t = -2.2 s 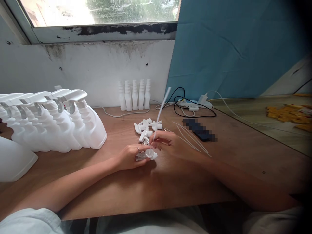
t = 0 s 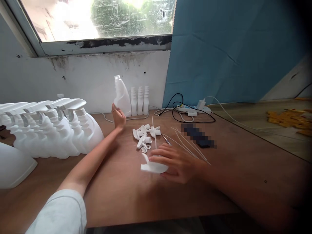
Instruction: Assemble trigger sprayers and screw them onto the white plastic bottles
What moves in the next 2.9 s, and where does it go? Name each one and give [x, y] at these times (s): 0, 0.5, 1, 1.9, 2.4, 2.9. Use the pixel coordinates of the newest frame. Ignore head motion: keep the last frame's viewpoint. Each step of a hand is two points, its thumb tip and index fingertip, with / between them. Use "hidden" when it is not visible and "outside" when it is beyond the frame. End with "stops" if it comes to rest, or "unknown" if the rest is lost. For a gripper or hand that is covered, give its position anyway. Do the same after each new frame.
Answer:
white trigger sprayer head: [155, 167] [180, 127] [231, 49] [141, 112] [141, 115] [139, 116]
thin white dip tube: [155, 133] [165, 118] [181, 95] hidden hidden hidden
white plastic bottle: [122, 99] [132, 128] [140, 134] [135, 154] [133, 157] [133, 157]
left hand: [118, 109]/[114, 103] [122, 137]/[122, 127] [125, 144]/[126, 131] [123, 129]/[120, 107] [141, 115]/[145, 110] [140, 116]/[144, 110]

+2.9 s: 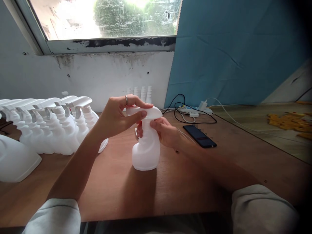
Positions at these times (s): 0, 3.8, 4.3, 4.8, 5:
white plastic bottle: [146, 150] [31, 156] stops
small white ring gasket: hidden [152, 146] [153, 143] [154, 141] [153, 139]
right hand: [149, 125]/[144, 129] [169, 116]/[166, 118] [158, 142]/[156, 143] [156, 143]/[154, 145] [155, 139]/[154, 139]

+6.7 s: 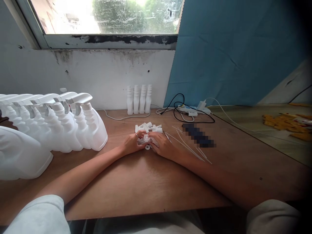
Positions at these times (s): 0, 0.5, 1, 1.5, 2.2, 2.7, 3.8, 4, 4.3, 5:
white trigger sprayer head: [145, 139] [144, 140] [145, 139] [146, 140] [146, 140] [146, 139] [145, 141] [142, 142] [143, 141] [181, 125]
thin white dip tube: hidden hidden [189, 146] [179, 133] [167, 126] [160, 107] [150, 112] [147, 113] [146, 110] [159, 107]
left hand: [147, 145]/[146, 135] [147, 144]/[146, 134] [147, 144]/[148, 138] [147, 145]/[148, 135] [146, 145]/[148, 135] [147, 145]/[149, 135] [142, 134]/[143, 128] [134, 119]/[132, 117] [132, 110]/[126, 105] [125, 114]/[123, 108]
right hand: [150, 143]/[146, 138] [150, 141]/[146, 137] [181, 144]/[184, 146] [177, 125]/[181, 125] [170, 133]/[172, 133] [151, 123]/[153, 125] [145, 133]/[149, 138] [143, 137]/[145, 139] [144, 141]/[145, 134] [177, 123]/[176, 120]

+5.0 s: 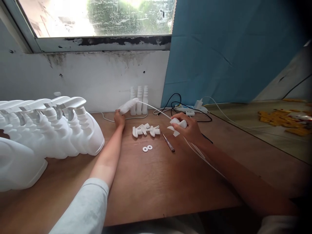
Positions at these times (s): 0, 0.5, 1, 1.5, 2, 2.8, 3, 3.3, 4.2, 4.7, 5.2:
white trigger sprayer head: [177, 125] [174, 125] [172, 113] [164, 99] [141, 100] [130, 100] [129, 101] [129, 102] [129, 105] stops
thin white dip tube: [155, 108] [157, 114] hidden hidden hidden hidden hidden hidden hidden hidden hidden
white plastic bottle: [128, 106] [133, 109] [143, 121] [144, 126] [141, 128] [132, 139] [131, 140] stops
left hand: [122, 116]/[120, 110] [125, 115]/[125, 109] [133, 131]/[131, 124] [136, 136]/[134, 133] [134, 127]/[131, 118] [135, 105]/[133, 96] [132, 102]/[130, 98] [129, 101]/[127, 99] [130, 104]/[126, 105] stops
right hand: [174, 124]/[172, 121] [169, 119]/[171, 117] [166, 97]/[167, 97] [169, 77]/[154, 91] [146, 96]/[138, 104] [137, 109]/[129, 112] [135, 111]/[126, 114] [132, 114]/[126, 112] [130, 116]/[127, 108] [127, 117]/[126, 105] [129, 116]/[125, 117]

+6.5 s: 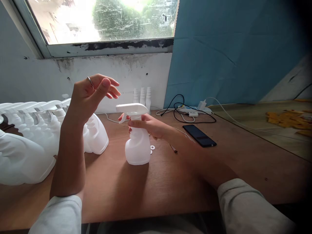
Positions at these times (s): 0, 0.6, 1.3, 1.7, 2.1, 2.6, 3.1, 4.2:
left hand: [114, 80]/[120, 87] [135, 112]/[135, 108] [127, 101]/[130, 99] [113, 88]/[117, 90] [117, 91]/[120, 95] [117, 94]/[119, 98] [117, 96]/[119, 98] [113, 108]/[118, 108]
right hand: [128, 125]/[124, 124] [127, 128]/[128, 126] [125, 127]/[125, 129] stops

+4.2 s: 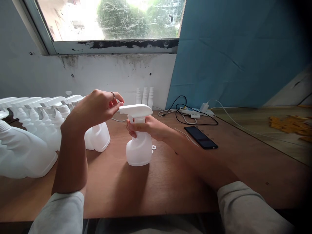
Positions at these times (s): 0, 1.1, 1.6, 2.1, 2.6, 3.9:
white trigger sprayer head: [136, 110] [138, 111] [148, 120] [152, 119] [148, 114] [147, 112]
white plastic bottle: [139, 148] [138, 150] [141, 159] [144, 160] [147, 159] [146, 164]
left hand: [118, 106]/[122, 106] [122, 111]/[133, 108] [145, 125]/[157, 113] [155, 119]/[165, 113] [152, 116]/[157, 108] [152, 114]/[163, 102]
right hand: [129, 128]/[130, 129] [131, 128]/[130, 129] [147, 136]/[138, 138] [154, 133]/[148, 137] [152, 127]/[140, 129] [139, 132]/[136, 125]

